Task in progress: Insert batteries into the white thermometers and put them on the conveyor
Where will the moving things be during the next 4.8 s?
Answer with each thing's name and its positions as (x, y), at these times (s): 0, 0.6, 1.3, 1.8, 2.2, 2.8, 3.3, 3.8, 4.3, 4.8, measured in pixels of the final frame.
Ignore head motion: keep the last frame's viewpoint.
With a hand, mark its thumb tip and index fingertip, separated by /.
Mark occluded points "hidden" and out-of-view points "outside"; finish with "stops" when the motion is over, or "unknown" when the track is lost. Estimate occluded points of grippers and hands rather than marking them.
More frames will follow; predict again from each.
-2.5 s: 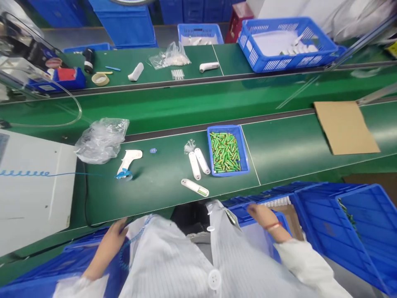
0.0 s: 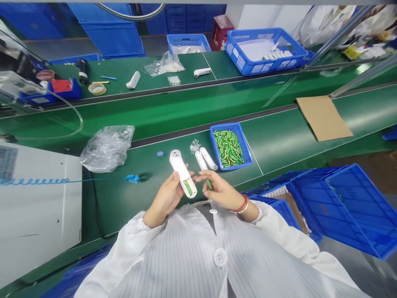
white thermometer: (182, 173) (175, 166) (170, 161) (181, 166) (192, 147) (187, 100) (197, 101) stops
white thermometer: (201, 161) (201, 161) (201, 161) (201, 161) (201, 161) (201, 161) (196, 164) (186, 168) (173, 166) (169, 168)
green battery: (210, 184) (196, 178) (180, 172) (188, 179) (193, 156) hidden hidden hidden hidden hidden
green battery: hidden hidden hidden hidden hidden hidden (227, 141) (221, 153) (208, 164) (175, 184)
left hand: (180, 170)/(188, 166) (168, 162)/(176, 157) (168, 161)/(174, 156) (179, 165)/(188, 162) (188, 145)/(193, 145) (185, 108)/(182, 110) (197, 176)/(199, 173) (185, 171)/(178, 163) (177, 164)/(178, 162) (165, 159)/(177, 158)
right hand: (200, 193)/(197, 176) (191, 175)/(185, 173) (186, 178)/(177, 176) (186, 191)/(194, 177) (209, 151)/(213, 157) (227, 141)/(224, 142) (227, 141)/(225, 140) (223, 149)/(222, 153) (207, 165)/(209, 161) (174, 181)/(174, 178)

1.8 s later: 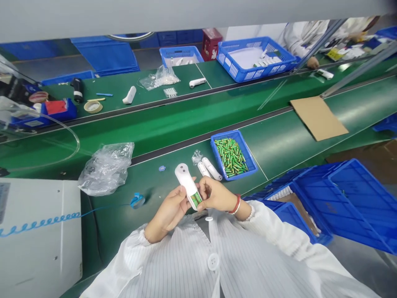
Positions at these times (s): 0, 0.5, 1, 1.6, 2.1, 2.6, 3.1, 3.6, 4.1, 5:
white thermometer: (189, 186) (196, 163) (187, 113) (197, 114) stops
white thermometer: (203, 171) (203, 171) (203, 171) (200, 177) (189, 183) (178, 183) (183, 181) (183, 173) (182, 175) (183, 167)
green battery: (197, 199) (198, 170) hidden hidden hidden hidden hidden hidden hidden hidden
green battery: hidden hidden hidden (230, 150) (225, 164) (216, 181) (185, 207) (186, 197) (186, 189) (184, 186)
left hand: (187, 185)/(194, 179) (192, 159)/(196, 158) (184, 120)/(181, 122) (202, 188)/(204, 185) (190, 184)/(182, 176) (183, 181)/(184, 178) (172, 181)/(184, 177) (176, 176)/(185, 172) (176, 168)/(181, 164) (173, 166)/(182, 163)
right hand: (196, 212)/(203, 195) (214, 164)/(219, 170) (229, 149)/(226, 150) (230, 150)/(228, 149) (228, 161)/(226, 164) (216, 183)/(217, 177) (184, 204)/(183, 201) (186, 205)/(179, 199) (227, 151)/(227, 153) (192, 187)/(189, 188)

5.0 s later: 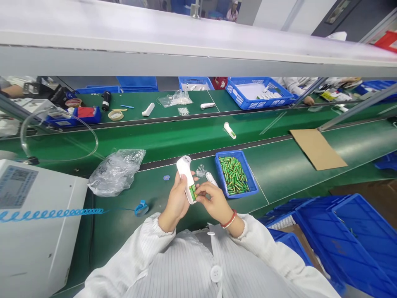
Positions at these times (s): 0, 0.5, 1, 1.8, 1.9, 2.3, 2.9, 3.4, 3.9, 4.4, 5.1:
white thermometer: (187, 179) (193, 174) (180, 141) (207, 132) stops
white thermometer: (212, 180) (212, 180) (212, 180) (207, 183) (207, 184) (195, 250) (185, 257) (195, 232) (202, 207) (196, 198) (198, 179)
green battery: (191, 194) (199, 174) hidden hidden hidden hidden hidden hidden hidden hidden hidden
green battery: (194, 192) (201, 174) hidden hidden hidden hidden hidden hidden hidden hidden hidden
green battery: hidden hidden hidden hidden hidden hidden hidden (234, 179) (229, 216) (209, 212) (203, 191)
left hand: (184, 174)/(191, 172) (202, 159)/(204, 162) (192, 136)/(183, 133) (152, 249)/(156, 245) (155, 250)/(160, 246) (189, 236)/(203, 232) (192, 261)/(188, 244) (191, 225)/(195, 216) (196, 202)/(199, 190) (192, 195)/(192, 183) (197, 179)/(199, 175)
right hand: (198, 196)/(195, 196) (216, 173)/(219, 178) (233, 178)/(237, 183) unknown

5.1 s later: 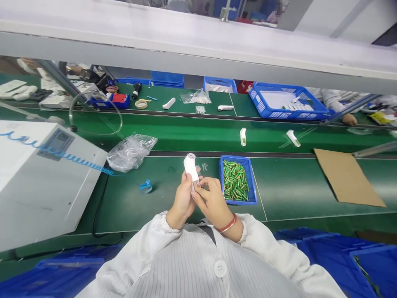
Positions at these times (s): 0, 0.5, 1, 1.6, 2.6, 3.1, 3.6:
white thermometer: (192, 172) (195, 166) (196, 163) (198, 161) (200, 158) (205, 161) (201, 158)
green battery: (195, 184) (196, 176) (197, 173) (200, 172) (202, 167) (205, 170) (201, 162)
green battery: hidden hidden (227, 173) (204, 173) (204, 166) (208, 169) (203, 163)
left hand: (191, 172)/(194, 169) (194, 163)/(196, 160) (196, 160)/(197, 157) (197, 159)/(199, 155) (198, 154)/(202, 152) (203, 158)/(209, 156) (207, 157)/(205, 156)
right hand: (195, 192)/(191, 186) (228, 168)/(230, 171) (226, 166)/(225, 168) (206, 179)/(199, 175) (207, 170)/(205, 169) (207, 171)/(213, 171) (216, 163)/(218, 170)

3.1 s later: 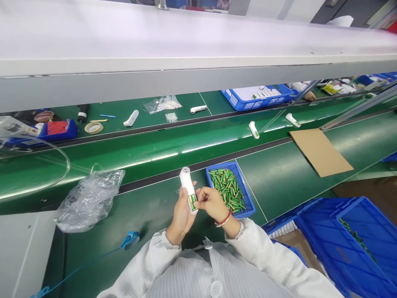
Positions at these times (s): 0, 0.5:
white thermometer: (189, 190) (185, 180)
green battery: (191, 203) (186, 185)
green battery: (194, 201) (189, 185)
left hand: (185, 188)/(192, 182) (191, 178)/(189, 175)
right hand: (194, 204)/(202, 202) (202, 187)/(207, 192)

